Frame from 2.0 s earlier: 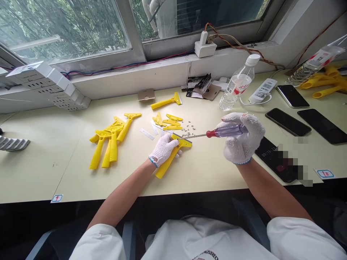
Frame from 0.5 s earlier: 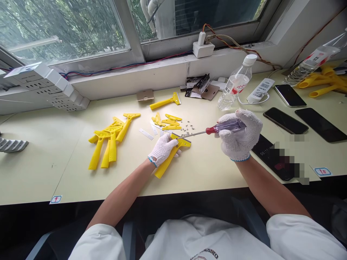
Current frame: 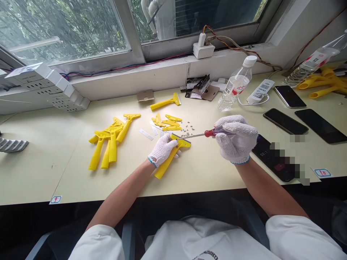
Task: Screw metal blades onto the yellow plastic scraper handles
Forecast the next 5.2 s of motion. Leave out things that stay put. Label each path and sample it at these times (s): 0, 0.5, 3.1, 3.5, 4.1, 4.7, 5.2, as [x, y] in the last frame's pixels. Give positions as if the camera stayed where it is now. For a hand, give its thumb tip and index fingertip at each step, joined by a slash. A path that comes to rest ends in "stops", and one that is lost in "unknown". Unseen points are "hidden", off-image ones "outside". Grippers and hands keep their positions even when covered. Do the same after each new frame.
screwdriver with clear purple and red handle: [209, 133] [208, 132] hidden [193, 123] [204, 122] [206, 123] [204, 126]
right hand: [214, 136]/[223, 128] [215, 138]/[227, 121] unknown

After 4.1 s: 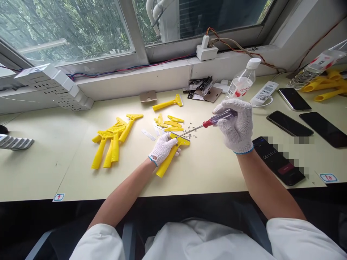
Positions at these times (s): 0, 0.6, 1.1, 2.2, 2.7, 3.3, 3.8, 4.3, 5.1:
right hand: [218, 124]/[223, 105] [218, 127]/[229, 104] [211, 129]/[228, 107] [218, 132]/[229, 107] [212, 129]/[227, 105] [217, 128]/[231, 109] [214, 131]/[230, 106] [218, 133]/[231, 108] [219, 132]/[233, 106]

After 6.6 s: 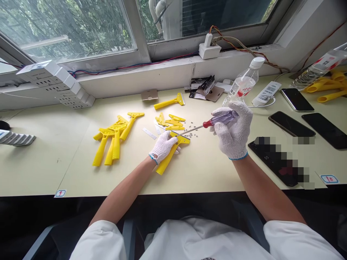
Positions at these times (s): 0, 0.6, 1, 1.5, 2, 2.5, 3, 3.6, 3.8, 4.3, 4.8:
screwdriver with clear purple and red handle: [208, 123] [205, 127] [204, 126] [203, 126] [208, 131] [207, 129] [207, 128] [209, 124] [212, 125] [216, 121] [200, 131]
left hand: [180, 139]/[177, 137] [180, 139]/[177, 138] [181, 139]/[177, 138] [180, 139]/[177, 138] [182, 142]/[178, 140] [182, 140]/[178, 139] [182, 141]/[179, 139] [181, 143]/[180, 140] [182, 145]/[181, 140] [182, 147]/[183, 142] [182, 143]/[181, 145]
right hand: [215, 126]/[227, 106] [215, 130]/[221, 115] unknown

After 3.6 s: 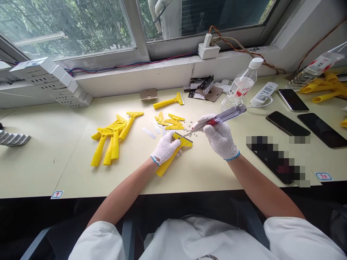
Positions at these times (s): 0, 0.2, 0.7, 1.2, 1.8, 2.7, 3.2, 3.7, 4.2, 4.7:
screwdriver with clear purple and red handle: [210, 123] [213, 124] [217, 120] [201, 130] [197, 132] [197, 132] [206, 125] [210, 122] [213, 122] [215, 127]
yellow scraper with metal blade: [172, 155] [172, 156] [172, 157] [171, 157] [152, 159] [156, 122] [172, 84] [177, 106] stops
yellow plastic scraper handle: [128, 124] [128, 124] [128, 124] [128, 124] [128, 124] [128, 124] [128, 124] [128, 124] [133, 117] [150, 111]
left hand: [182, 142]/[180, 140] [182, 144]/[182, 139] [183, 147]/[183, 141] [183, 142]/[181, 144] [161, 146]/[154, 149] [143, 122]/[137, 122] [163, 85]/[162, 81] [190, 109]/[191, 108] [140, 115]/[135, 112] [142, 110]/[140, 106]
right hand: [204, 128]/[199, 123] [203, 127]/[198, 126] [206, 119]/[204, 120] [192, 131]/[192, 131] [191, 134]/[195, 137] [192, 134]/[196, 136] [198, 126]/[198, 127] [203, 124]/[201, 124] [209, 123]/[210, 125] [198, 126]/[201, 119]

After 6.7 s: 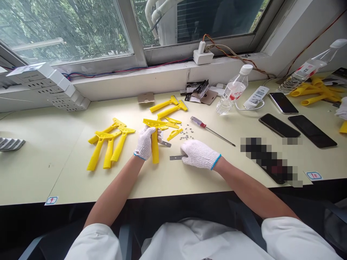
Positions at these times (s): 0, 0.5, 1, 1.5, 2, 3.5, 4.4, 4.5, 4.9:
yellow plastic scraper handle: [155, 139] [150, 135] [148, 136] [158, 142] [169, 159] [166, 162] stops
flat metal blade: [177, 157] [175, 153] [179, 145] [183, 135] [178, 139] [181, 146] stops
left hand: [157, 128]/[155, 128] [147, 124]/[145, 125] [140, 120]/[140, 124] [163, 132]/[161, 129] [183, 149]/[183, 148] [183, 149]/[182, 153] stops
right hand: [185, 157]/[186, 157] [180, 154]/[178, 152] unknown

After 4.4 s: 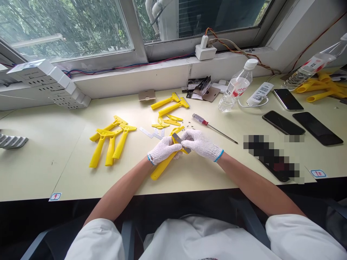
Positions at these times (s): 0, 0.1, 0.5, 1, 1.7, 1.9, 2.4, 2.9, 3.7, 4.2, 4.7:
flat metal blade: [182, 142] [181, 142] [181, 141] [182, 142] [183, 143] [184, 144] [184, 144] [182, 140] [175, 133] [174, 132] hidden
small yellow plastic clamp plate: [177, 130] [177, 130] [177, 130] [177, 130] [177, 130] [177, 130] [173, 129] [189, 123] [177, 137] [175, 136] [179, 136]
left hand: [185, 146]/[182, 149] [185, 146]/[182, 149] [184, 146]/[182, 149] [184, 147]/[182, 150] [184, 147]/[182, 150] [184, 150]/[181, 152] [185, 150]/[181, 152] [182, 149]/[181, 147] [179, 142]/[179, 141] [179, 141]/[179, 142] [179, 139]/[179, 142]
right hand: [183, 144]/[182, 143] [183, 144]/[181, 143] [184, 144]/[181, 143] [183, 143]/[181, 142] [187, 134]/[184, 135] [187, 133]/[181, 126] [176, 129]/[175, 128] [189, 126]/[187, 123] [185, 139]/[176, 132] [180, 141]/[177, 134] [186, 136]/[186, 139]

